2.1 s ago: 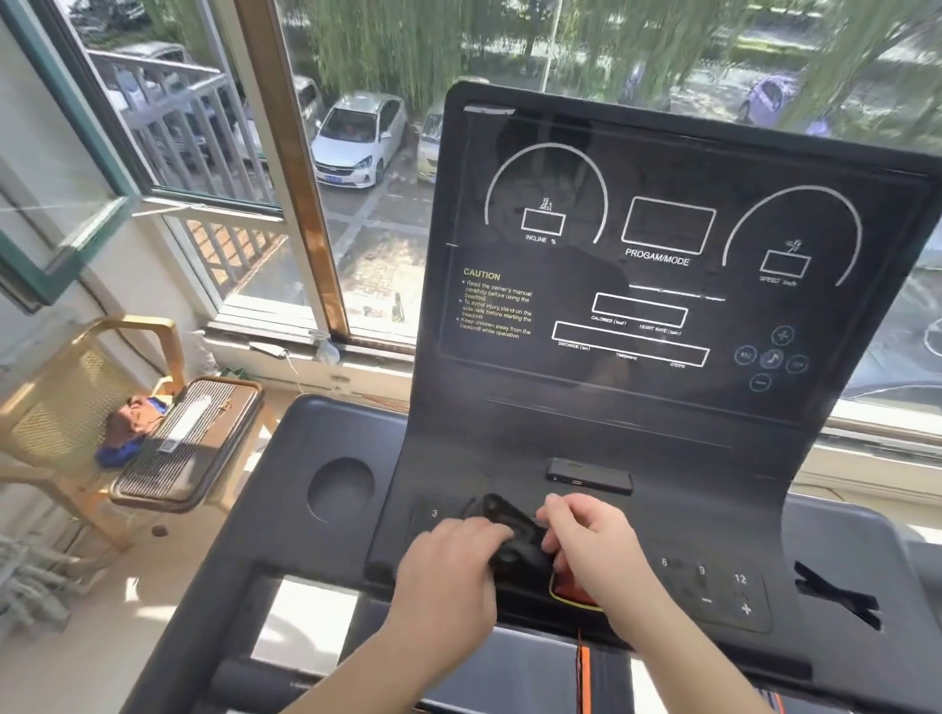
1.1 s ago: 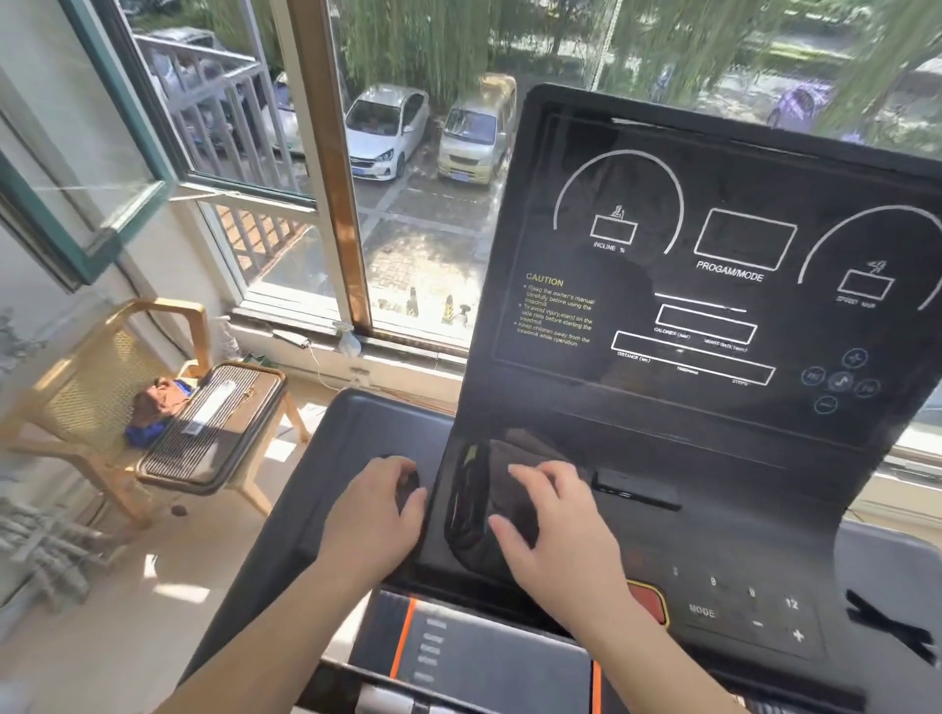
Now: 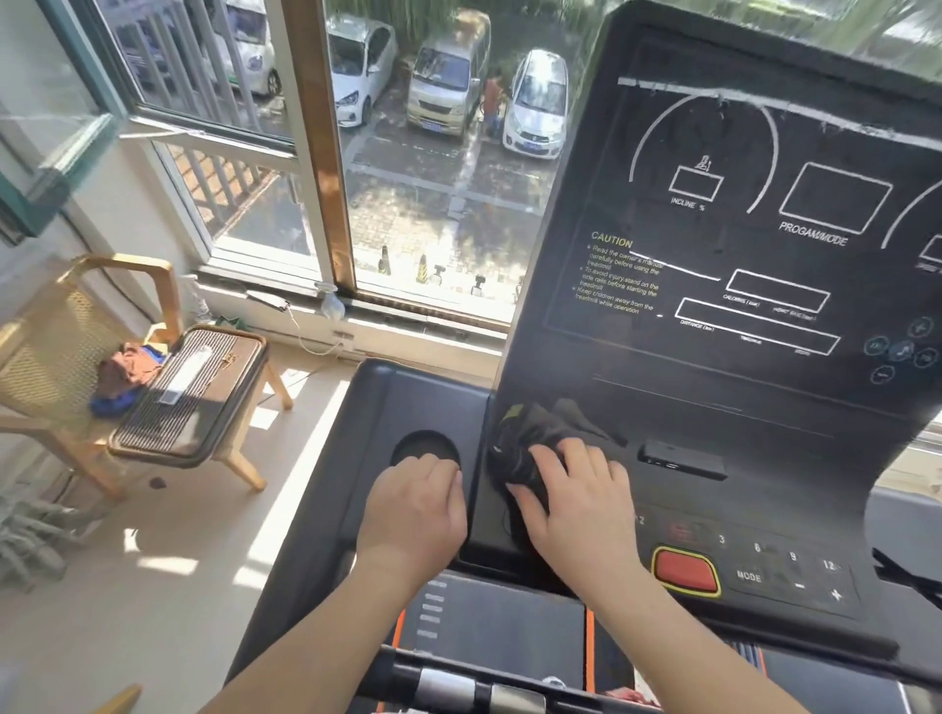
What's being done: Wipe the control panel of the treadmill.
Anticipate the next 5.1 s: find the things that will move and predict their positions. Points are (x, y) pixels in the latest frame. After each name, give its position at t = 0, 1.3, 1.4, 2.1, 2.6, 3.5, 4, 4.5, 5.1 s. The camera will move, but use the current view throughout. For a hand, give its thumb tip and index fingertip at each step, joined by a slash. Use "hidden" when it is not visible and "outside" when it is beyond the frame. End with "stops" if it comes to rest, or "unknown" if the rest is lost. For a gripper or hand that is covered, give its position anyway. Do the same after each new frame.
dark gray cleaning cloth: (536, 449) (702, 526) (757, 546) (803, 472) (626, 421) outside (748, 392) (587, 358) (556, 350)
left hand: (449, 478)/(445, 498) (632, 514)/(652, 492) (671, 529)/(694, 512) (684, 510)/(711, 497) (572, 461)/(590, 440) (671, 450)/(701, 440) (533, 406)/(544, 375) (493, 402)/(499, 368) (474, 404)/(515, 373)
right hand: (521, 486)/(541, 462) (704, 581)/(706, 554) (755, 597)/(758, 573) (776, 499)/(791, 483) (598, 479)/(623, 458) (938, 445)/(923, 452) (715, 432)/(745, 425) (550, 412)/(571, 389) (530, 392)/(548, 379)

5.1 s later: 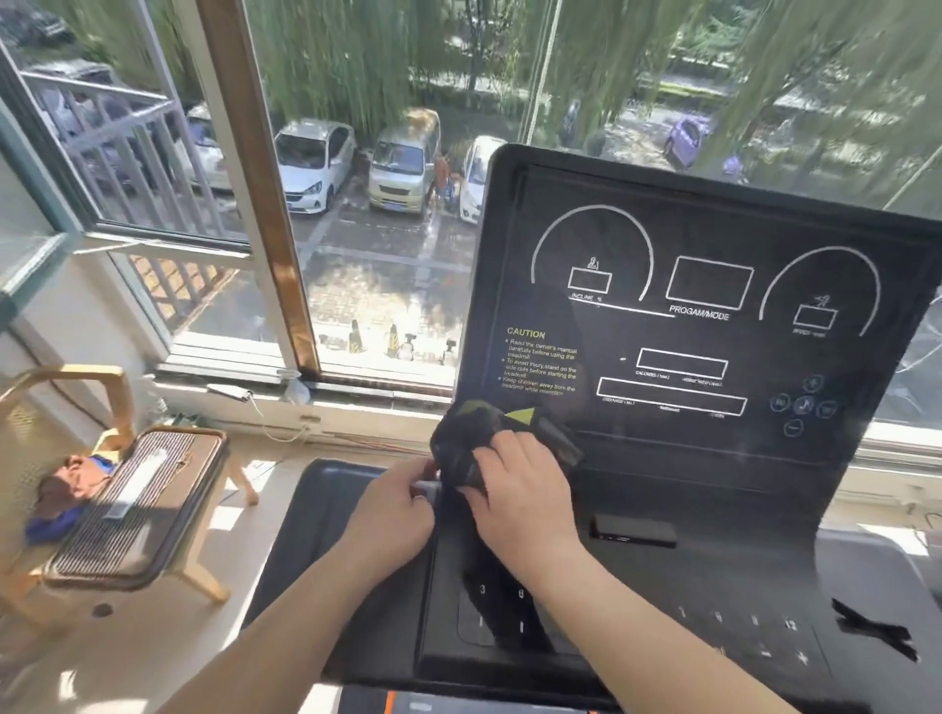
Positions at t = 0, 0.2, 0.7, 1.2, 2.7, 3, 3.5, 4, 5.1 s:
dark gray cleaning cloth: (492, 437) (474, 415) (500, 393) (561, 247) (695, 191) (625, 317) (641, 307) (763, 256) (889, 277)
left hand: (416, 501)/(455, 464) (401, 454)/(414, 408) (424, 365)/(440, 310) (471, 272)/(460, 249) (552, 223)/(551, 130) (585, 222)/(569, 139) (610, 232)/(571, 142) (685, 189)/(636, 123) (738, 207)/(737, 176)
right hand: (471, 482)/(486, 467) (476, 461)/(491, 437) (514, 453)/(506, 428) (525, 303)/(537, 271) (657, 223)/(689, 210) (619, 374)/(623, 333) (616, 346)/(636, 330) (714, 279)/(740, 276) (827, 312)/(866, 299)

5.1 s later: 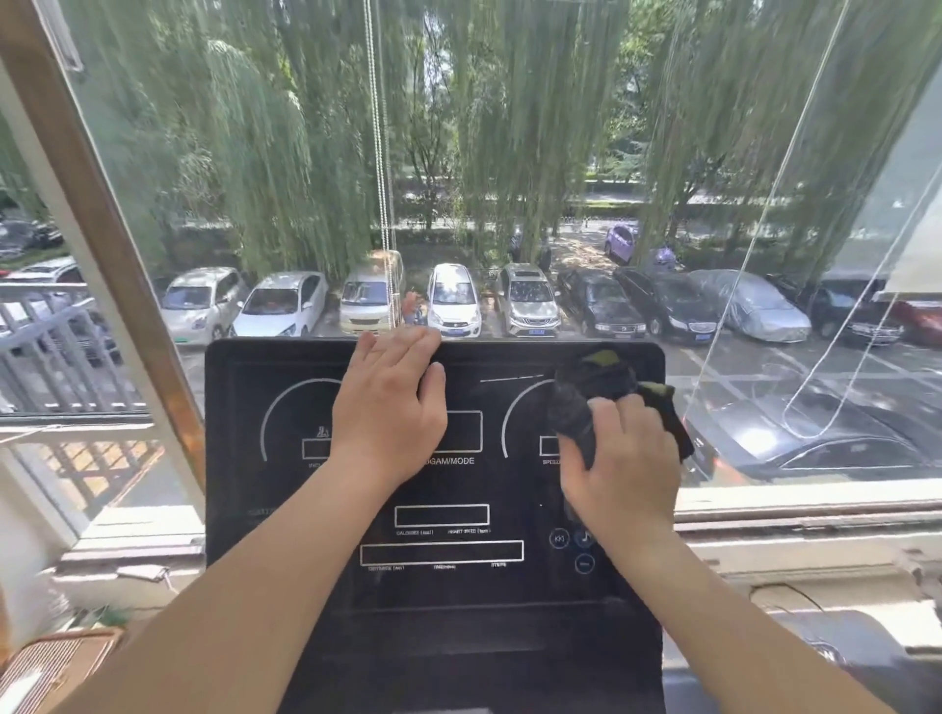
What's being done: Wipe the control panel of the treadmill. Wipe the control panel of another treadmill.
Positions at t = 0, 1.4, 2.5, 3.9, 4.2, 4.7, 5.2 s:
dark gray cleaning cloth: (609, 397) (628, 433) (459, 442) outside outside outside hidden
left hand: (432, 364)/(437, 333) (494, 573)/(511, 550) (399, 677)/(413, 664) outside outside outside unknown
right hand: (570, 438)/(597, 422) (594, 465)/(617, 459) (440, 484)/(465, 472) outside outside outside unknown

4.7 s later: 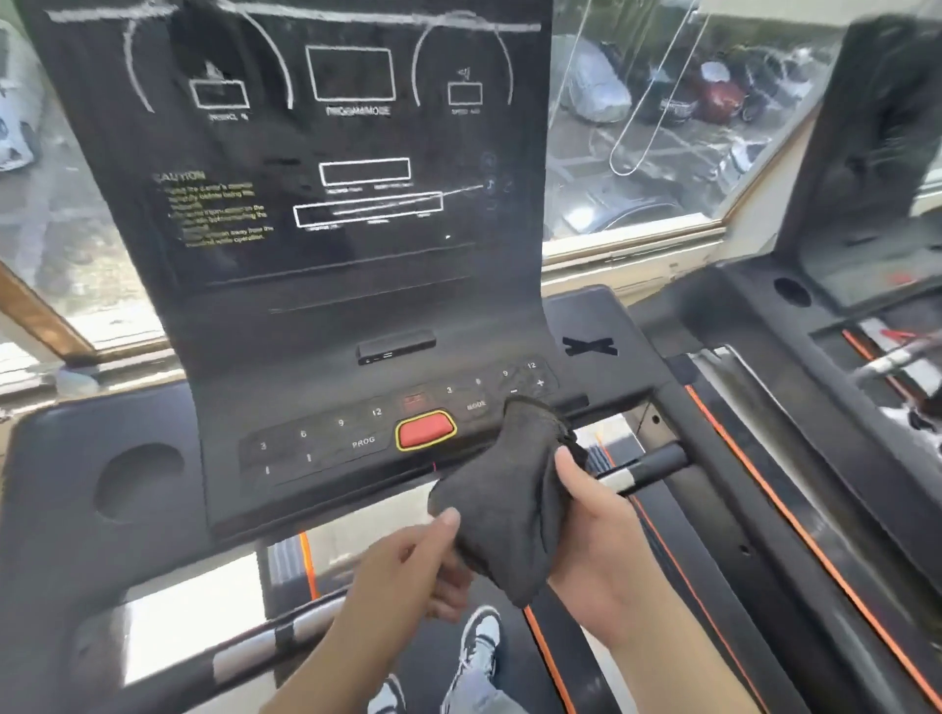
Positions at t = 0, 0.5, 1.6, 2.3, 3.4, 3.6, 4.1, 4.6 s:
dark gray cleaning cloth: (506, 498) outside outside outside outside outside (925, 115) (890, 22)
left hand: (459, 511)/(463, 571) outside/(774, 699) outside outside outside outside (938, 94)/(916, 104) (898, 48)/(893, 14)
right hand: (550, 451)/(503, 458) outside/(854, 692) outside outside outside outside outside (937, 18)/(918, 16)

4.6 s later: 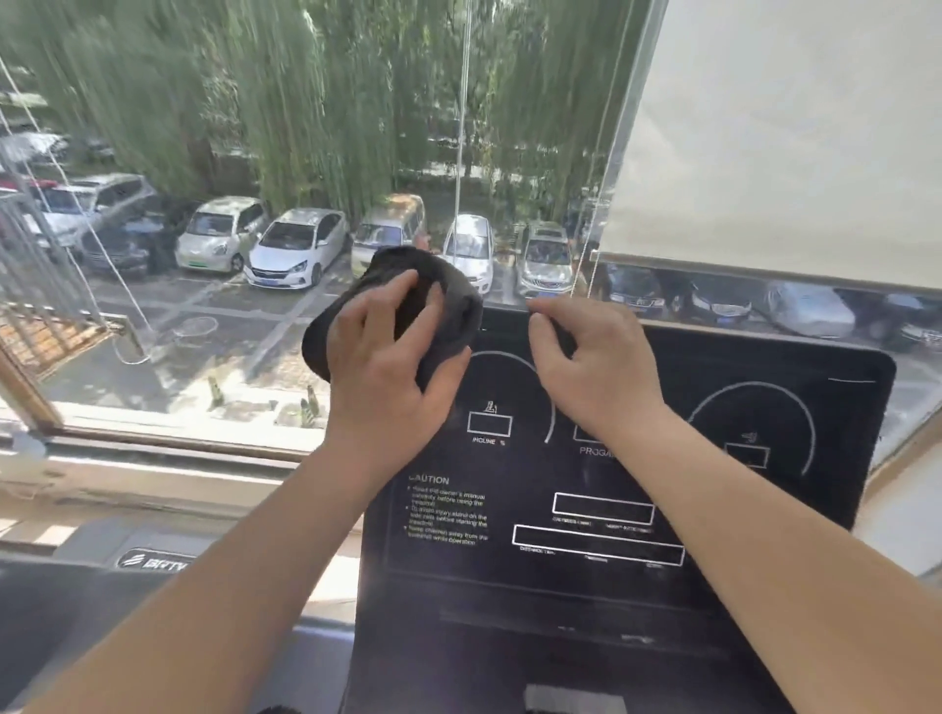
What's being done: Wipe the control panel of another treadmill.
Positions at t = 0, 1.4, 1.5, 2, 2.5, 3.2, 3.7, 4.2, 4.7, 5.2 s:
dark gray cleaning cloth: (400, 309) (414, 429) (434, 516) (456, 417) (563, 413) (589, 444) (675, 440) (760, 470) (810, 509) (856, 529)
left hand: (459, 352)/(434, 297) (435, 491)/(438, 433) (431, 576)/(459, 518) (470, 471)/(475, 412) (564, 470)/(580, 408) (566, 472)/(604, 433) (651, 472)/(689, 435) (737, 505)/(776, 469) (784, 527)/(825, 497) (823, 547)/(872, 528)
right hand: (541, 317)/(525, 306) (543, 324)/(545, 307) (544, 323)/(542, 308) (658, 319)/(637, 310) (659, 337)/(639, 318) (660, 341)/(635, 315) (799, 352)/(764, 335) (842, 355)/(784, 332) (864, 336)/(800, 339) (894, 348)/(836, 336)

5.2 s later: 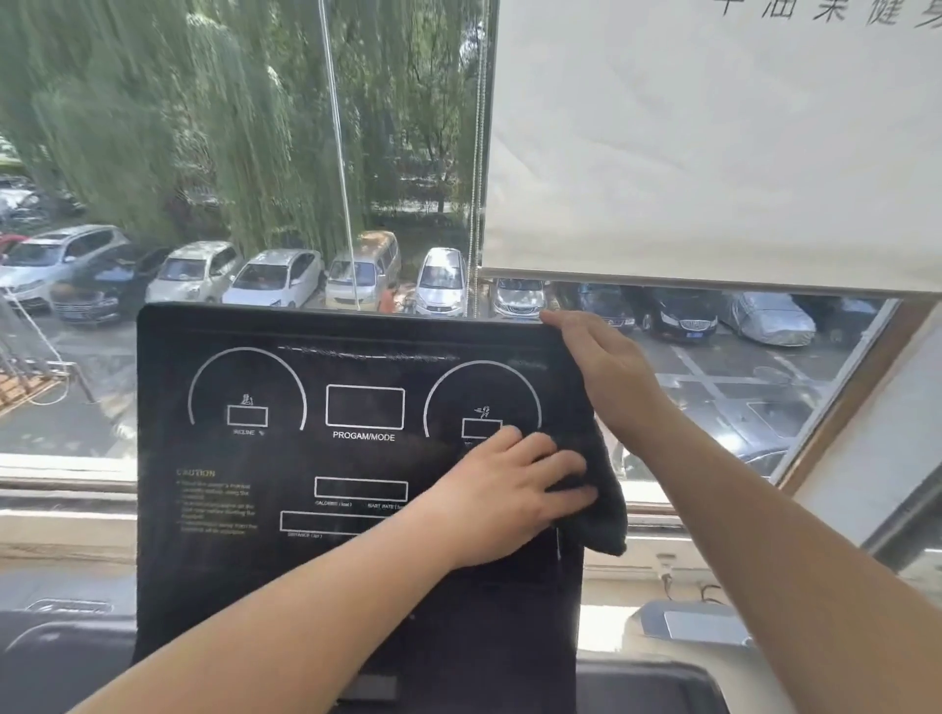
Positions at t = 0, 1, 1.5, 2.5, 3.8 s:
dark gray cleaning cloth: (577, 486) (502, 515) (551, 580) (458, 615) (504, 626)
left hand: (549, 505)/(590, 484) (470, 533)/(510, 516) (516, 613)/(554, 594) (424, 652)/(457, 630) (484, 679)/(512, 639)
right hand: (570, 318)/(538, 313) (575, 381)/(598, 332) (584, 504)/(546, 516) (584, 506)/(569, 505) (587, 510)/(584, 502)

